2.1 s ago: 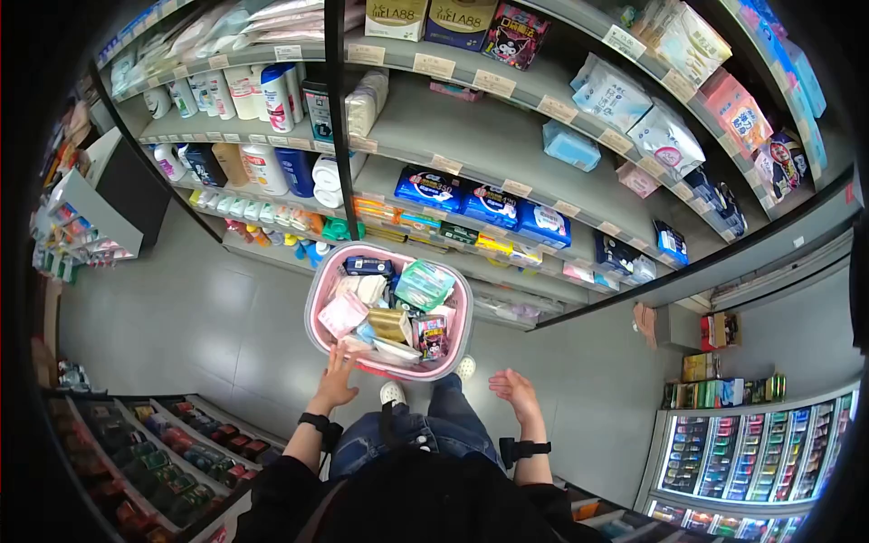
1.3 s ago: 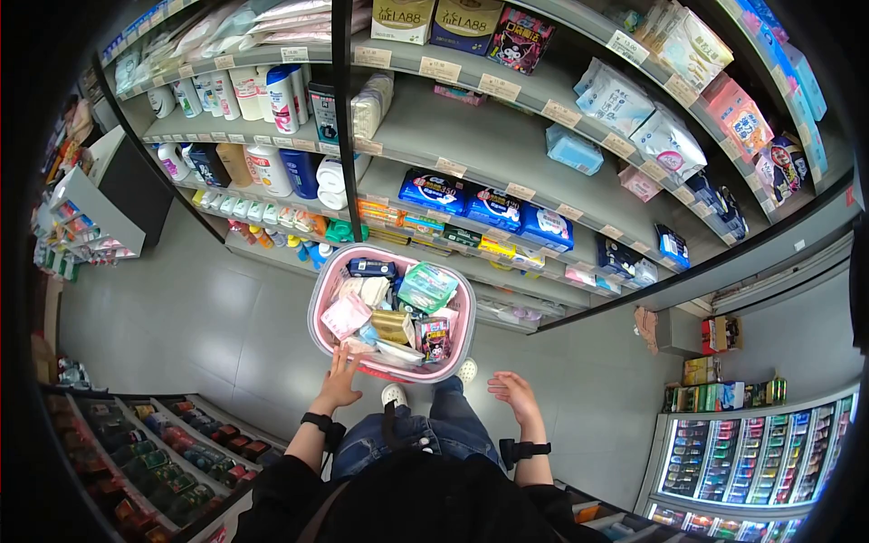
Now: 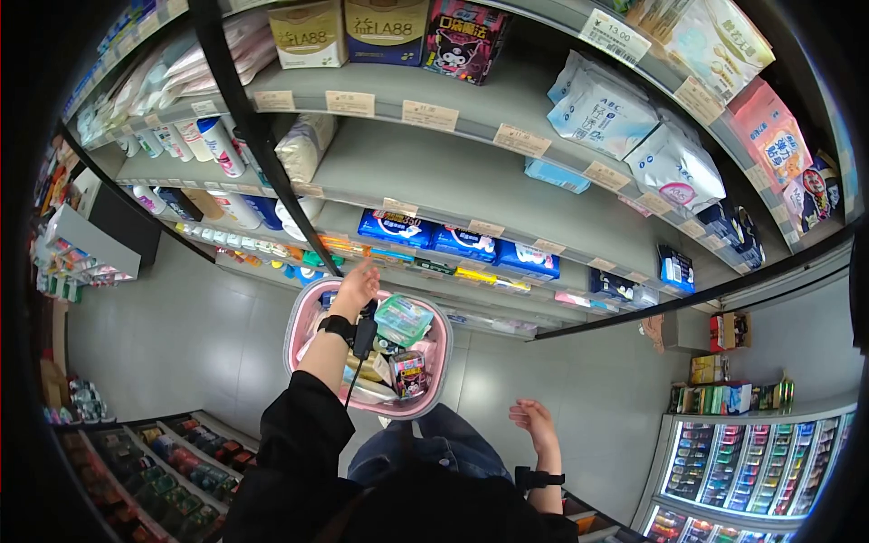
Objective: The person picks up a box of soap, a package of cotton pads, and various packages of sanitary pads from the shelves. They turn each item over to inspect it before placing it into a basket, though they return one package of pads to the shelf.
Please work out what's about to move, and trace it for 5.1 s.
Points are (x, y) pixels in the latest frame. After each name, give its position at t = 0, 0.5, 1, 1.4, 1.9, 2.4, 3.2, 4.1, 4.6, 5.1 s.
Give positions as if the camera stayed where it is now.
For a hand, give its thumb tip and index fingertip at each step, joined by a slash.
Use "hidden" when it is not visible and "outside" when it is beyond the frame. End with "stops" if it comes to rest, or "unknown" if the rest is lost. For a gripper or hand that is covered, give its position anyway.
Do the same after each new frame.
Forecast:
orange wrapped soap bar: (345, 246) (349, 251) (353, 256) (346, 303) (369, 336) (380, 332) stops
orange wrapped soap bar: hidden hidden hidden hidden hidden hidden (356, 255) (367, 342) (379, 347) (373, 344)
left hand: (368, 259)/(373, 258) (367, 244)/(370, 248) (361, 273)/(363, 272) (327, 320)/(330, 325) (369, 343)/(368, 350) (363, 283)/(364, 284) (349, 241)/(350, 248) (355, 346)/(362, 325) (368, 356)/(372, 331) (374, 389)/(360, 352)
right hand: (525, 404)/(518, 403) (538, 384)/(530, 381) (532, 375)/(524, 374) unknown

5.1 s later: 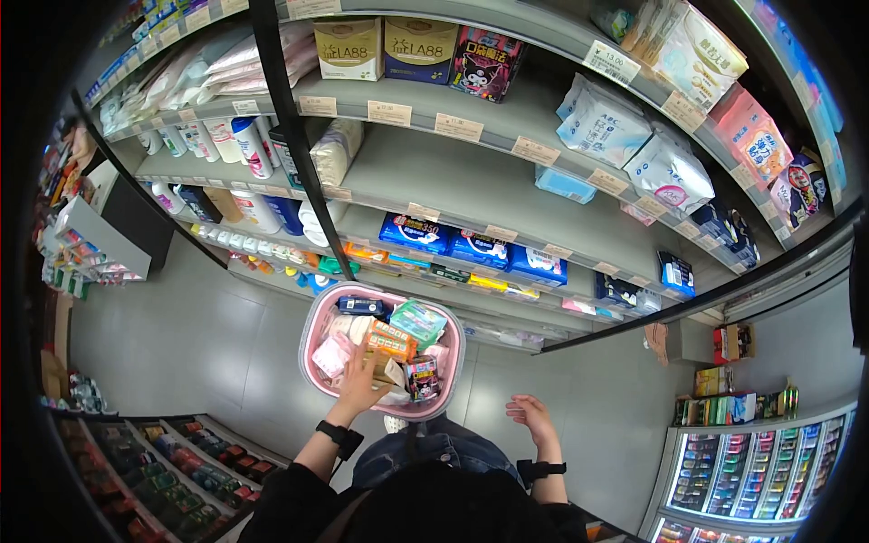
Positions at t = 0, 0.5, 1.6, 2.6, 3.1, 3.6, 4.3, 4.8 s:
left hand: (389, 387)/(378, 351) (388, 413)/(371, 376) (385, 414)/(368, 382) unknown

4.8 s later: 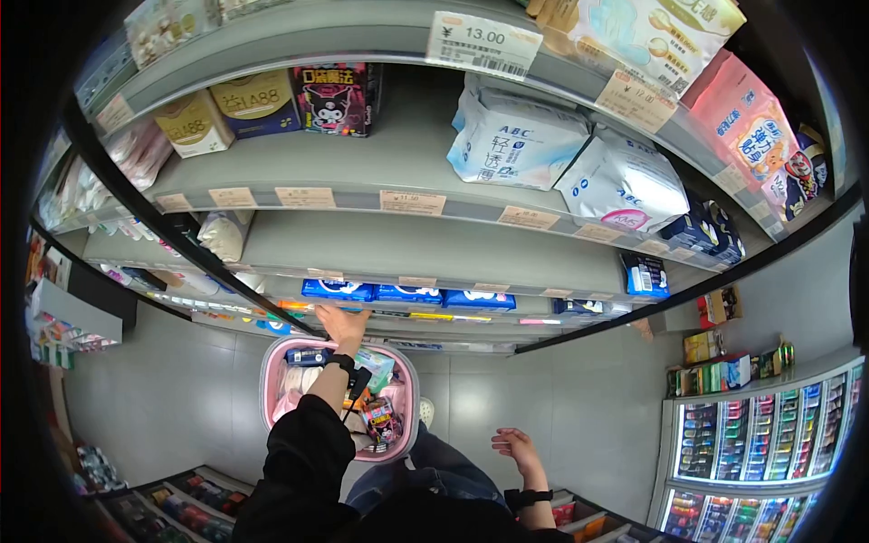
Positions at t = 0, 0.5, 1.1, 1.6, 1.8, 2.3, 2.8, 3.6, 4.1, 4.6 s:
yellow and blue soap pack: (338, 311) (336, 310) (294, 364) (291, 368) stops
gold and navy LA88 pad box: (340, 420) (340, 420) (340, 420) (340, 420) (340, 420) (345, 421) (334, 433) (359, 492) (352, 485) (390, 484)
left hand: (366, 310)/(322, 297) (359, 307)/(317, 298) (312, 373)/(267, 358) (307, 374)/(271, 366) (304, 380)/(270, 369) (335, 429)/(337, 410) (318, 428)/(310, 414) (343, 500)/(343, 467) (318, 489)/(325, 478) (358, 477)/(363, 481)
right hand: (505, 432)/(498, 432) (505, 426)/(497, 425) (494, 426)/(488, 427) (486, 436)/(480, 436) (485, 439)/(479, 438) (479, 441)/(475, 439) (475, 442)/(470, 439) (374, 524)/(365, 499) (378, 510)/(367, 479) (412, 510)/(398, 474)

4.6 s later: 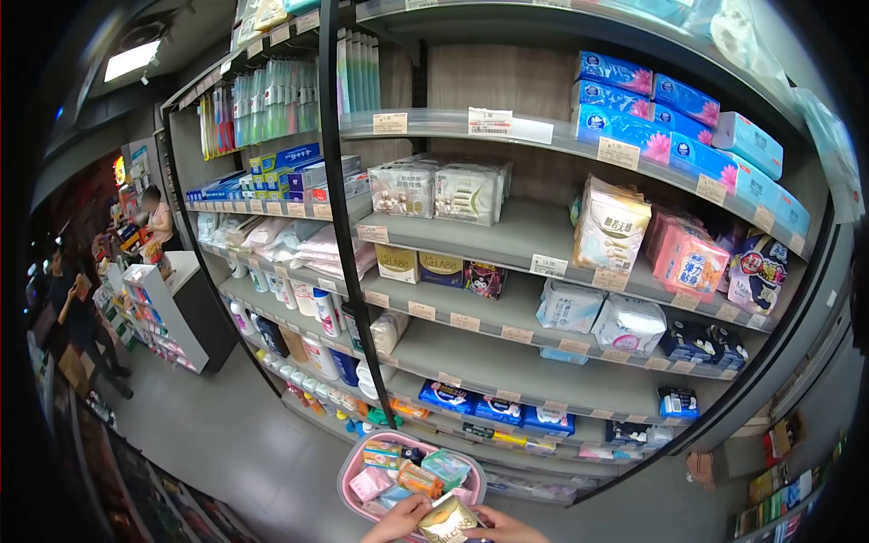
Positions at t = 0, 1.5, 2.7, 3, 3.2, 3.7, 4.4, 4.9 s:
gold and navy LA88 pad box: (451, 520) (438, 278) stops
left hand: (431, 505)/(431, 511) (338, 470)/(344, 474) (221, 493)/(235, 508) (233, 494)/(256, 522) (249, 502)/(265, 522) (253, 489)/(263, 499) (323, 457)/(345, 453) (385, 464)/(390, 441)
right hand: (464, 533)/(460, 513) (441, 281)/(459, 259) outside/(379, 536) outside outside outside outside/(393, 539) outside

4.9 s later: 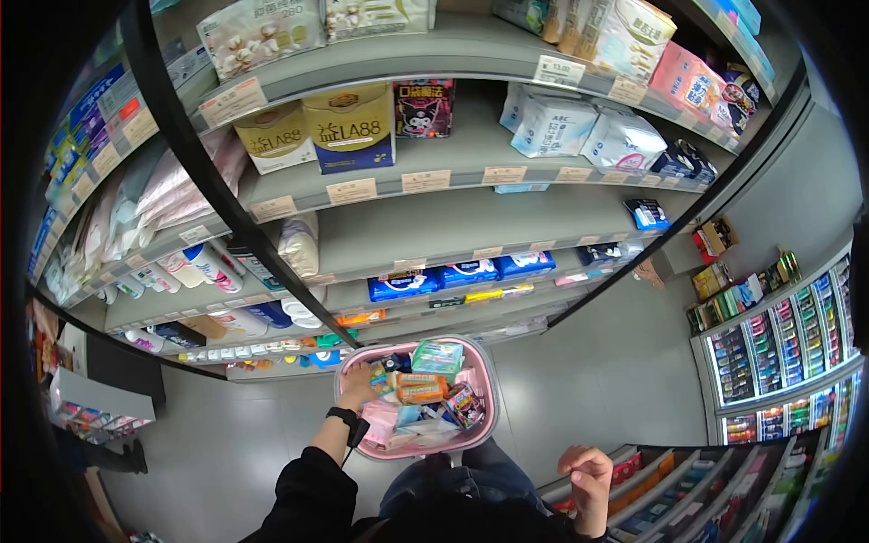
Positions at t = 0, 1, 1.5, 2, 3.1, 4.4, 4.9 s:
yellow and blue soap pack: (379, 380) (493, 419) (493, 412) (490, 412) (418, 321) hidden hidden
left hand: (378, 394)/(365, 366) (490, 450)/(476, 390) (489, 447)/(470, 390) (485, 441)/(468, 393) (416, 337)/(412, 306) (408, 320)/(408, 317) (413, 324)/(410, 308)
right hand: (573, 474)/(575, 467) (503, 423)/(491, 370) (519, 441)/(515, 373) (512, 433)/(508, 380) (567, 416)/(567, 400) (563, 421)/(561, 408) (559, 419)/(557, 407)

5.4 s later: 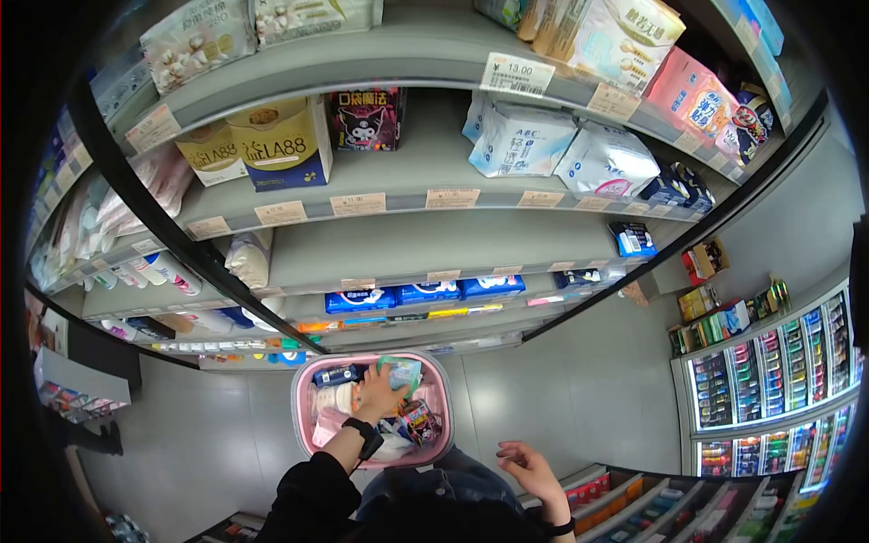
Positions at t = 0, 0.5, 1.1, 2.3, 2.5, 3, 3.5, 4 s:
green sanitary pad package: (401, 375) (401, 377) (397, 387) (443, 434) (454, 430) (427, 436) (424, 435) (406, 379)
left hand: (408, 390)/(387, 363) (413, 388)/(383, 363) (389, 397)/(362, 379) (430, 475)/(411, 436) (443, 488)/(441, 452) (416, 454)/(380, 394) (424, 466)/(392, 404) (402, 388)/(383, 347)
right hand: (502, 462)/(501, 447) (514, 466)/(514, 451) (480, 455)/(487, 417) (507, 442)/(467, 394) (503, 461)/(481, 392) (460, 469)/(463, 393) (439, 477)/(459, 407) (478, 464)/(488, 418)

